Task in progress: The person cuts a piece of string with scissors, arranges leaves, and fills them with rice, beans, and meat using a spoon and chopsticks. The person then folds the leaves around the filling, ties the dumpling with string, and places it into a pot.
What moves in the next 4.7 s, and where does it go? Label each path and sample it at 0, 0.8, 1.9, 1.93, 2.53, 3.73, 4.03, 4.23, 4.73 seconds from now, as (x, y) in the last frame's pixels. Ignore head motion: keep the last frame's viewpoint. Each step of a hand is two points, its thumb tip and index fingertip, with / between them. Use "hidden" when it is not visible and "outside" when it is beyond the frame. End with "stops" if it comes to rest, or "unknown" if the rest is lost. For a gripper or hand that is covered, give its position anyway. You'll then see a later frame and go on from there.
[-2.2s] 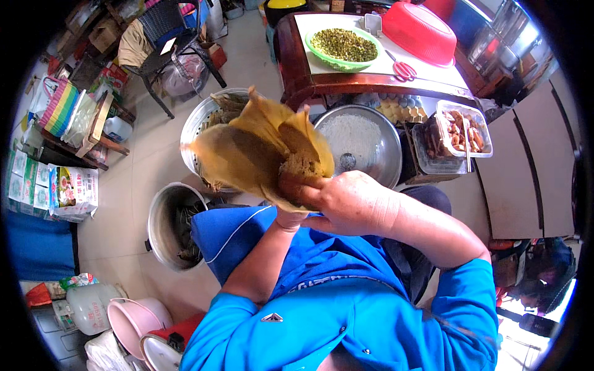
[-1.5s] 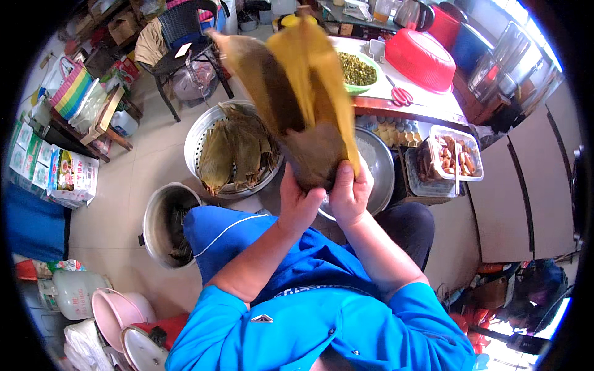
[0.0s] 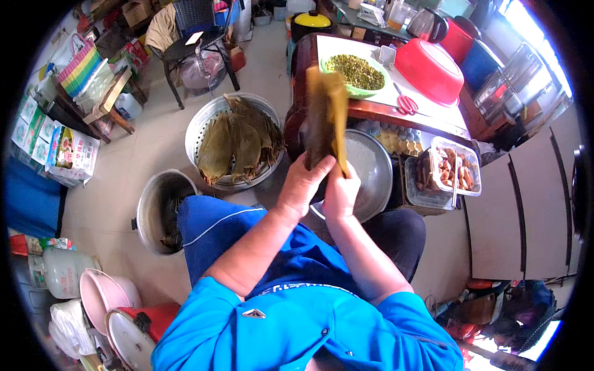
leaf-wrapped rice dumpling: (326, 125) (325, 135) (312, 147) (310, 150) (316, 210) (324, 184) (328, 182) (328, 192) (339, 177)
left hand: (330, 158)/(333, 151) (317, 164)/(321, 155) (304, 164)/(311, 156) (301, 161)/(310, 156) (325, 180)/(338, 187) (309, 165)/(317, 163) (315, 162)/(319, 151) (327, 171)/(322, 127) (349, 245)/(333, 172)
right hand: (333, 162)/(331, 150) (334, 169)/(336, 150) (334, 184)/(347, 146) (337, 187)/(350, 144) (340, 200)/(324, 186) (347, 208)/(331, 150) (345, 226)/(347, 152) (356, 232)/(346, 157) (329, 202)/(353, 166)

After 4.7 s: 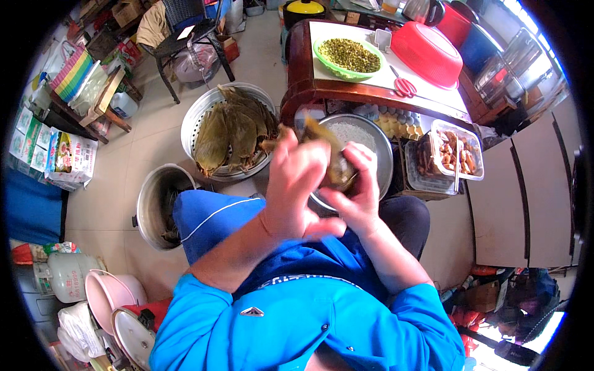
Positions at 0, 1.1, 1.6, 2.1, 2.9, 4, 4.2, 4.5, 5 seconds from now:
leaf-wrapped rice dumpling: (332, 161) (311, 164) (182, 194) (226, 233) (241, 215) (299, 246) (293, 255) (282, 255) (284, 231)
white string: (216, 212) (216, 212) (216, 212) (185, 242) (249, 204) (287, 253) (289, 259) (278, 250) (242, 221)
left hand: (345, 232)/(324, 156) (323, 198)/(328, 167) (182, 203)/(193, 177) (236, 246)/(239, 225) (250, 227)/(253, 207) (294, 275)/(306, 254) (293, 281)/(302, 256) (282, 277)/(293, 250) (280, 244)/(284, 231)
right hand: (325, 188)/(347, 150) (306, 214)/(324, 192) (260, 200)/(253, 189) (239, 209)/(238, 203) (321, 169)/(319, 164) (297, 238)/(296, 232) (306, 240)/(315, 244) (312, 242)/(314, 244) (284, 223)/(286, 219)

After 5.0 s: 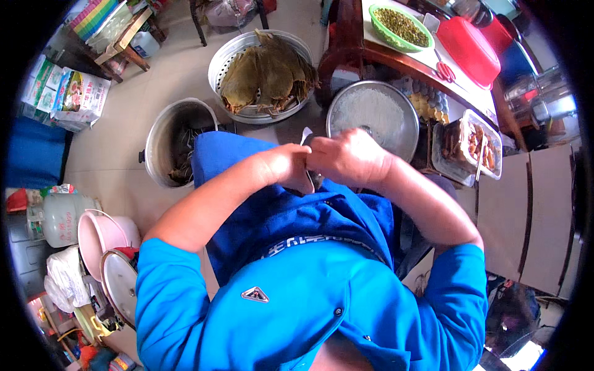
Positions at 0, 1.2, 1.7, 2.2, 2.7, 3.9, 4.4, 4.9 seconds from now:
leaf-wrapped rice dumpling: (313, 178) (326, 172) (322, 179) (311, 177) (315, 205) (349, 155) (290, 108) (286, 211)
white string: (305, 137) (327, 169) (324, 175) (330, 135) (330, 170) (368, 153) (294, 139) (286, 204)
left hand: (307, 191)/(311, 179) (319, 196)/(331, 172) (319, 199)/(324, 173) (317, 191)/(317, 166) (324, 183)/(322, 187) (344, 112)/(350, 118) (274, 87)/(275, 89) (277, 209)/(272, 204)
right hand: (321, 166)/(324, 162) (338, 175)/(336, 176) (339, 183)/(345, 189) (326, 170)/(334, 168) (341, 184)/(345, 181) (333, 117)/(317, 126) (296, 157)/(297, 154) (303, 226)/(298, 221)

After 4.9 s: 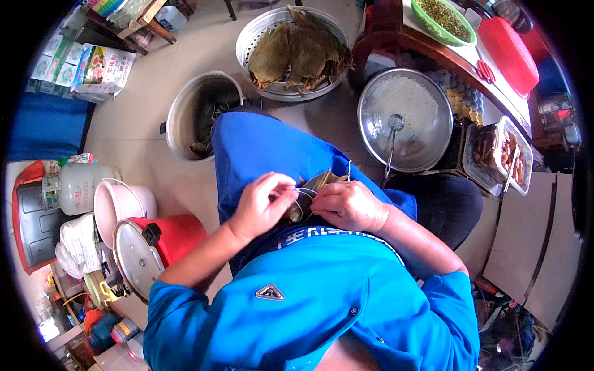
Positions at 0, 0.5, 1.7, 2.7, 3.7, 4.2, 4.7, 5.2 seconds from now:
leaf-wrapped rice dumpling: (306, 197) (302, 201) (295, 209) (302, 216) (298, 213) (301, 212) (303, 204) (304, 204)
white string: (305, 192) (303, 194) (301, 188) (318, 205) (298, 170) (308, 175) (304, 179) (307, 181)
left hand: (297, 194)/(293, 188) (294, 188)/(295, 183) (287, 188)/(278, 184) (313, 213)/(311, 215) (297, 203)/(299, 206) (299, 207)/(294, 208) (289, 203)/(287, 203) (295, 195)/(292, 207)
right hand: (323, 214)/(318, 208) (323, 221)/(316, 214) (318, 225)/(314, 219) (308, 198)/(308, 182) (310, 208)/(307, 198) (311, 207)/(308, 199) (311, 215)/(313, 210) (314, 224)/(318, 223)

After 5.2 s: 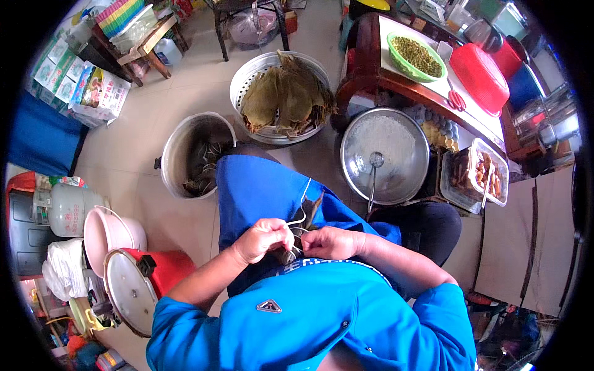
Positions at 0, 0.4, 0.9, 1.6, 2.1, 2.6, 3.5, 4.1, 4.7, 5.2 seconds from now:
leaf-wrapped rice dumpling: (297, 239) (292, 238) (291, 245) (289, 240) (290, 232) (290, 236) (289, 245) (290, 245) (278, 195) (221, 129)
white string: (299, 218) (290, 222) (287, 238) (284, 223) (295, 244) (313, 232) (283, 240) (290, 244) (274, 199) (295, 153)
left hand: (289, 231)/(286, 242) (290, 236)/(288, 242) (288, 250)/(285, 250) (280, 241)/(278, 242) (275, 241)/(270, 241) (279, 248)/(275, 248) (275, 243)/(275, 244) (295, 260)/(292, 244) (280, 210)/(280, 180) (216, 152)/(207, 122)
right hand: (306, 257)/(310, 256) (303, 255)/(304, 254) (297, 228)/(288, 220) (298, 210)/(291, 206) (322, 251)/(322, 248) (347, 198)/(348, 195) (289, 227)/(291, 225) (301, 247)/(301, 241) (318, 204)/(324, 156) (398, 140)/(394, 131)

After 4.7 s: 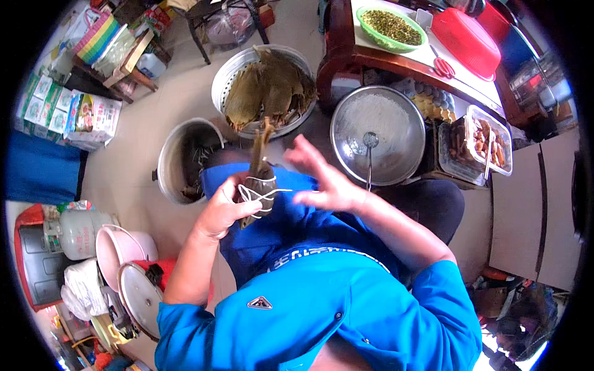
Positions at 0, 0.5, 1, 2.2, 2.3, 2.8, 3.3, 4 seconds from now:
leaf-wrapped rice dumpling: (257, 190) (192, 136) (212, 131) (176, 205) (192, 184) hidden hidden hidden
white string: (260, 194) (265, 147) (257, 146) (260, 186) stops
red-handled scissors: (442, 66) (442, 66) (444, 69) (235, 231) (266, 208) (428, 110) (428, 68) (410, 50)
left hand: (260, 205)/(259, 175) (189, 159)/(179, 132) (219, 155)/(200, 127) (179, 197)/(183, 190) (197, 183)/(196, 179) (186, 116)/(177, 113) (216, 73)/(213, 71) (190, 100)/(193, 100)
right hand: (298, 193)/(299, 144) (382, 115)/(376, 107) (438, 72)/(440, 64) (247, 242)/(237, 228) (274, 222)/(258, 202) (425, 115)/(430, 103) (432, 69)/(435, 69) (237, 129)/(243, 116)

